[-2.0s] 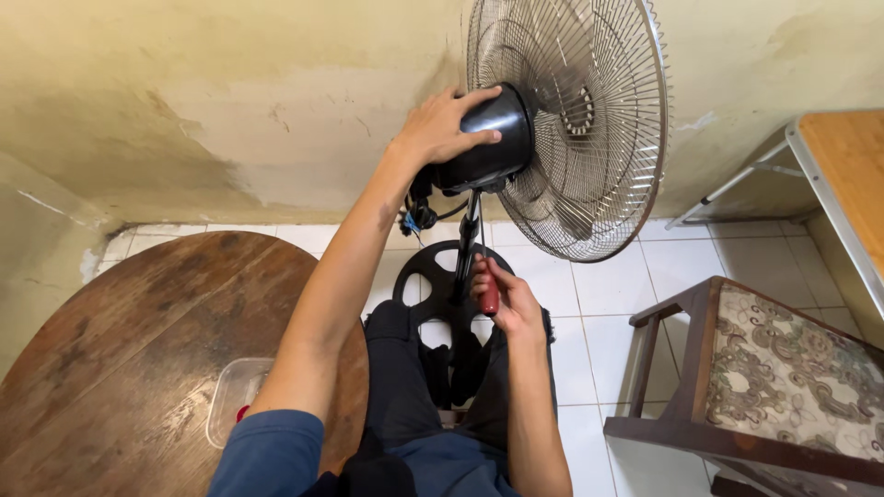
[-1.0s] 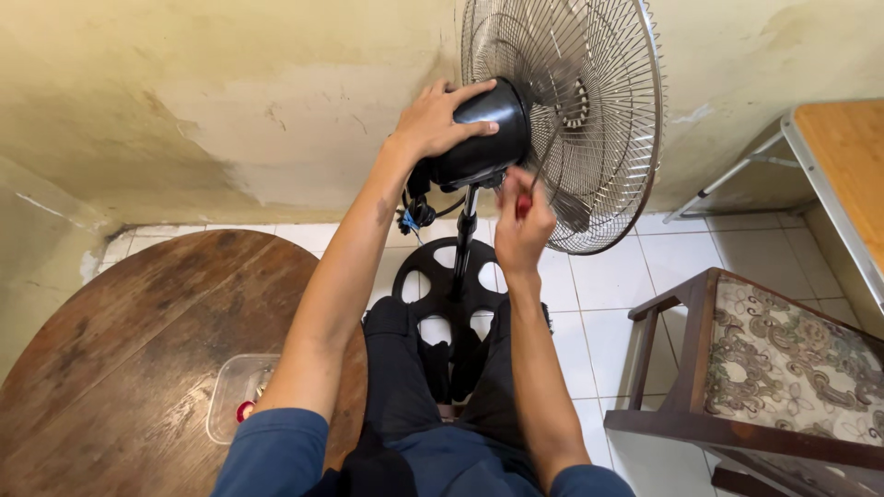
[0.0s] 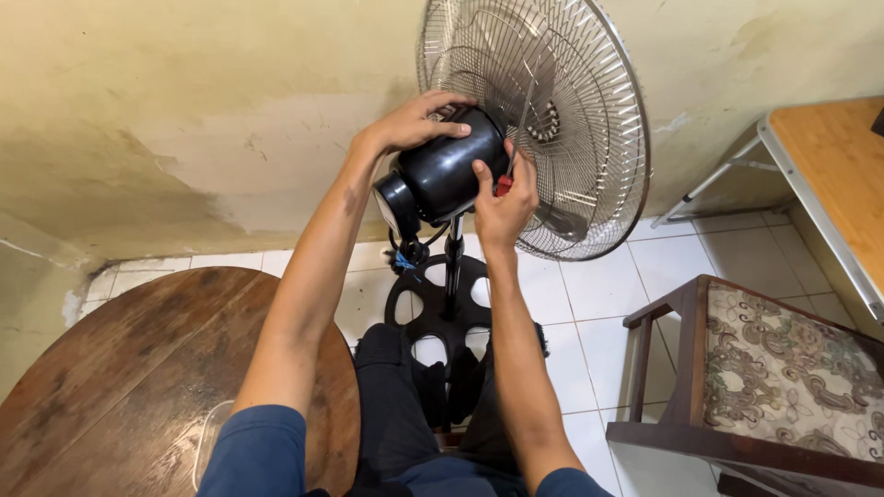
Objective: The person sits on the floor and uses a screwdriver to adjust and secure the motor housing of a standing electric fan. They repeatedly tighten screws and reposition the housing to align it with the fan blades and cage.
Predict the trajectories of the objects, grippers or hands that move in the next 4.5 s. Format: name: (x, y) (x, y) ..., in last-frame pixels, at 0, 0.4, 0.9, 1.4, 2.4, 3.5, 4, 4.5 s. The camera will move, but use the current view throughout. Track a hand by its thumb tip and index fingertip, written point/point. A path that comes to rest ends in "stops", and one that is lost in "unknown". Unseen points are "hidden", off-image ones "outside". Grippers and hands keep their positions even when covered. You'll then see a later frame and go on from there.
red-handled screwdriver: (511, 163) (522, 149) (516, 137) (511, 137) (502, 126) (507, 127) (506, 150) (507, 149)
black standing fan with wire cage: (500, 149) (480, 133) (464, 124) (460, 118) stops
left hand: (464, 134)/(472, 105) (466, 136)/(449, 108) (448, 133)/(444, 102) (448, 204)/(432, 113) (448, 186)/(431, 129) (424, 177)/(419, 130) (425, 181)/(418, 125) (433, 195)/(415, 119)
right hand: (473, 161)/(505, 141) (490, 161)/(505, 133) (465, 139)/(496, 118) (469, 135)/(493, 117) (472, 124)/(487, 109) (481, 134)/(493, 111) (474, 212)/(491, 124) (472, 209)/(486, 126)

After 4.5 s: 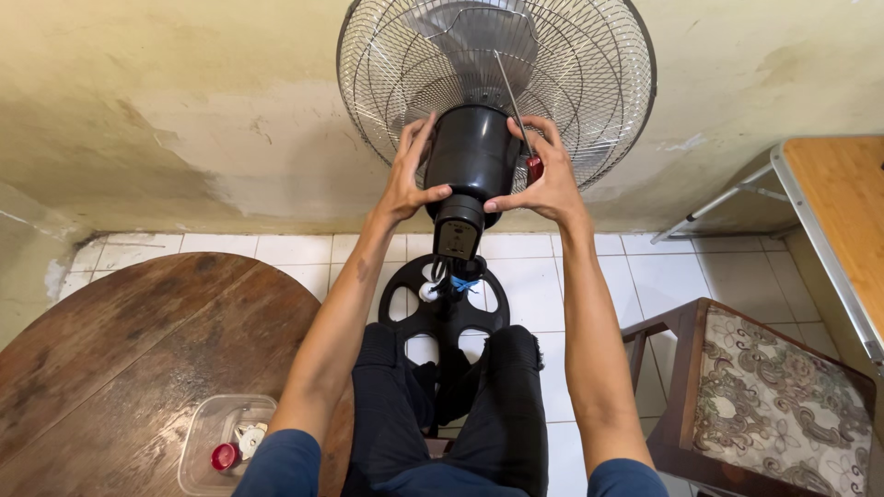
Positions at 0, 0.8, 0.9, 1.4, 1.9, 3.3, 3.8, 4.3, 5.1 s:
red-handled screwdriver: (529, 152) (528, 151) (527, 151) (528, 154) (522, 155) (519, 195) stops
left hand: (450, 193)/(435, 113) (446, 182)/(439, 114) (444, 180)/(439, 114) (447, 193)/(436, 119) (451, 185)/(432, 113) (459, 189)/(447, 108) (457, 187)/(447, 93) (466, 182)/(457, 94) (470, 177)/(467, 96)
right hand: (488, 210)/(509, 126) (480, 193)/(508, 119) (476, 192)/(506, 116) (479, 197)/(503, 120) (483, 187)/(510, 118) (485, 169)/(494, 191) (486, 160)/(491, 188) (489, 157)/(495, 190) (481, 153)/(486, 193)

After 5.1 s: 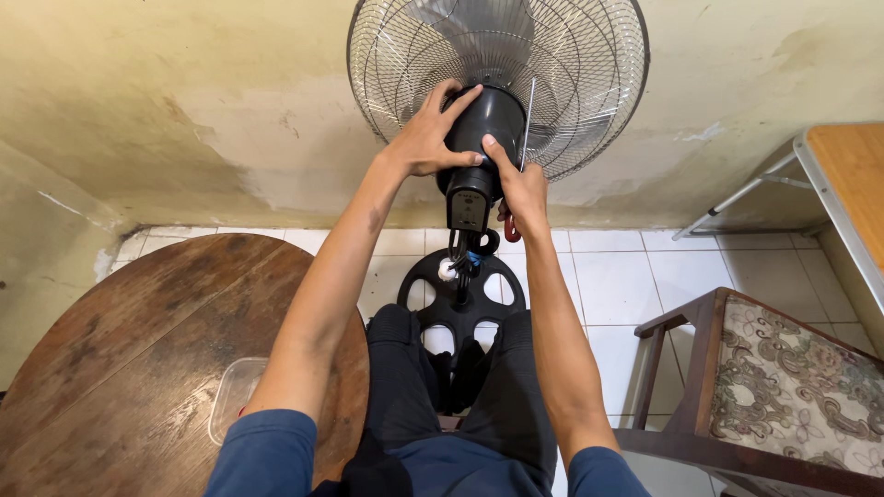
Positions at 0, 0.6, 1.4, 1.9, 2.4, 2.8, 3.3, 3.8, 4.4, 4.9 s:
red-handled screwdriver: (521, 179) (507, 192) (494, 193) (554, 143) (532, 131) (530, 133) (531, 134) (528, 127) (526, 136) (526, 145)
black standing fan with wire cage: (489, 101) (491, 103) (513, 117) (519, 118) (518, 120) (518, 118) (517, 117) (517, 118) (522, 120) (536, 129)
left hand: (479, 164)/(477, 87) (463, 159)/(471, 101) (447, 143)/(446, 118) (480, 179)/(451, 114) (494, 192)/(468, 98) (496, 187)/(473, 91) (500, 186)/(482, 94) (496, 182)/(492, 95) (492, 179)/(508, 83) (478, 184)/(516, 88)
right hand: (489, 140)/(495, 180) (497, 144)/(486, 178) (471, 153)/(475, 200) (537, 133)/(542, 129) (524, 130)/(534, 119) (525, 135)/(536, 117) (525, 134)/(535, 116) (525, 133)/(527, 125) (522, 137)/(525, 121) (523, 148)/(525, 135)

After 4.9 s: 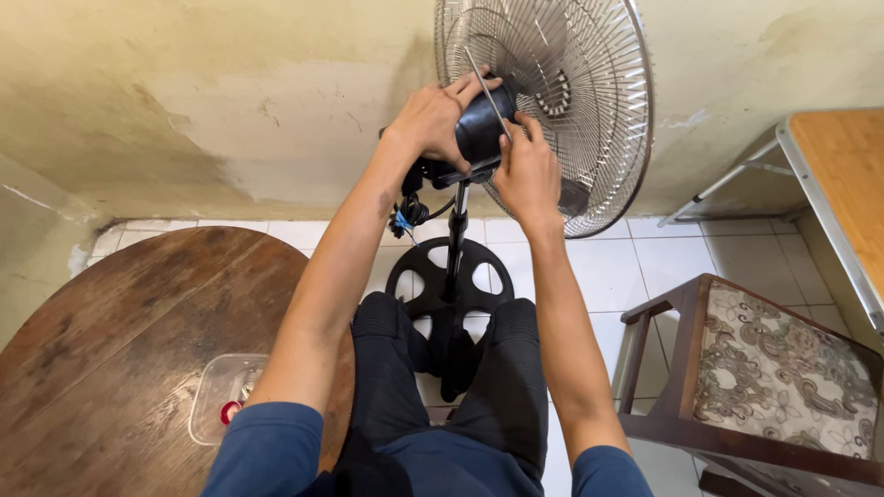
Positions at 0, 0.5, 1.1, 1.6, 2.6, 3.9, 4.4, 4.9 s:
red-handled screwdriver: (507, 134) (515, 159) (499, 273) (490, 269) (482, 263) stops
right hand: (504, 137)/(506, 124) (490, 157)/(494, 137) (493, 263)/(484, 258) (484, 246)/(475, 241) (469, 252)/(468, 244) (477, 250)/(474, 253) (480, 254)/(480, 255) (487, 242)/(473, 251)

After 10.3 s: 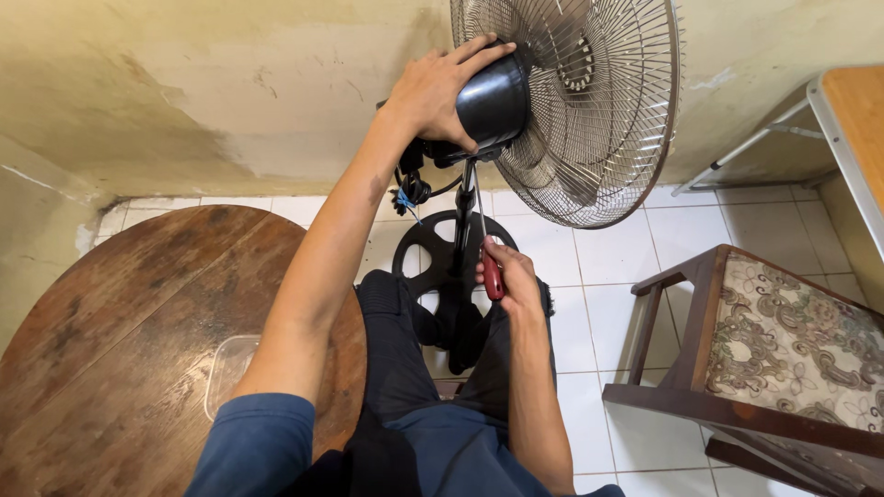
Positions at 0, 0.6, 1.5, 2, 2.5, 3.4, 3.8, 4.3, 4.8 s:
red-handled screwdriver: (486, 248) (481, 250) (483, 252) (482, 250) (479, 250) (478, 238) (480, 236) (492, 225) (510, 239)
black fan motor cover: (474, 102) (475, 96) (468, 100) (462, 98) (460, 95) (460, 89) (468, 82) (436, 79) (457, 104)
left hand: (465, 152)/(508, 45) (473, 150)/(484, 37) (462, 157)/(471, 93) (456, 156)/(454, 103) (443, 143)/(450, 99) (445, 134)/(449, 88) (451, 126)/(458, 82) (441, 133)/(418, 77) (454, 162)/(443, 104)
right hand: (489, 237)/(482, 247) (479, 242)/(471, 245) (473, 244)/(472, 247) (481, 237)/(478, 243) (474, 239)/(475, 242) (475, 228)/(475, 238) (472, 238)/(478, 231) (492, 218)/(485, 225) (502, 246)/(510, 251)

